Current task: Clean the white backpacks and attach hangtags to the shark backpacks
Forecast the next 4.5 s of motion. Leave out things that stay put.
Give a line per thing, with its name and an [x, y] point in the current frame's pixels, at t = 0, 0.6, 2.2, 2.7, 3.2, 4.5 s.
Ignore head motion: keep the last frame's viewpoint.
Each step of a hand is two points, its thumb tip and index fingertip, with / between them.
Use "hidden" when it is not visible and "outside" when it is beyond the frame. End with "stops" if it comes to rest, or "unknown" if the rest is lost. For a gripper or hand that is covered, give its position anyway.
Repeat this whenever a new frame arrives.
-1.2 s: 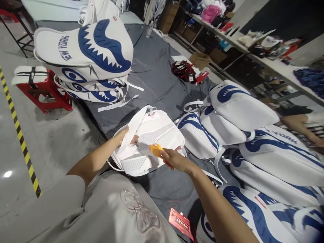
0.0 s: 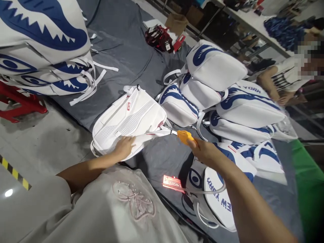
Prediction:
orange air blow gun: [186, 138] [179, 155] [144, 163] [146, 188] [125, 183] [133, 173]
white shark backpack: [129, 123] [137, 126] [140, 124] [140, 127] [139, 127] [127, 123]
left hand: [133, 144]/[135, 138] [146, 150]/[148, 140] [116, 122]/[123, 128] [116, 123]/[119, 132] [121, 130]/[123, 136] [113, 170]/[120, 157]
right hand: [184, 142]/[186, 151] [185, 155]/[186, 157] [140, 166]/[143, 169] [142, 196]/[140, 196] [123, 188]/[124, 191] [133, 177]/[129, 179]

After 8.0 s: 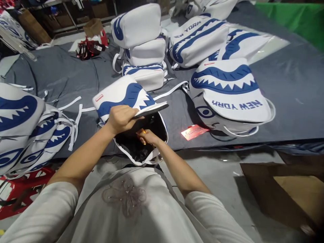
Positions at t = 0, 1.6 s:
orange air blow gun: [142, 136] [161, 123]
left hand: [142, 119]/[136, 117] [124, 104]/[122, 106]
right hand: [136, 130]/[139, 135] [161, 129]/[165, 132]

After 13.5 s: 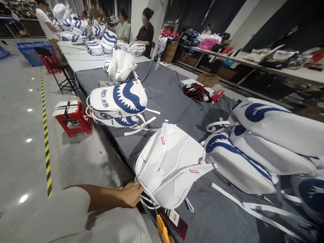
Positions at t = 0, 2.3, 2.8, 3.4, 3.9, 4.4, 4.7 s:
orange air blow gun: hidden hidden hidden [196, 235] [174, 190] [197, 202] [191, 198]
white shark backpack: [172, 165] [200, 177] [195, 172] [186, 170] [203, 181] [217, 191] [211, 188]
left hand: [137, 202]/[146, 192] [218, 204]/[208, 200] [200, 159]/[188, 160] [194, 158]/[185, 163] [206, 180]/[192, 178] [210, 185]/[192, 179] [207, 178]/[191, 174]

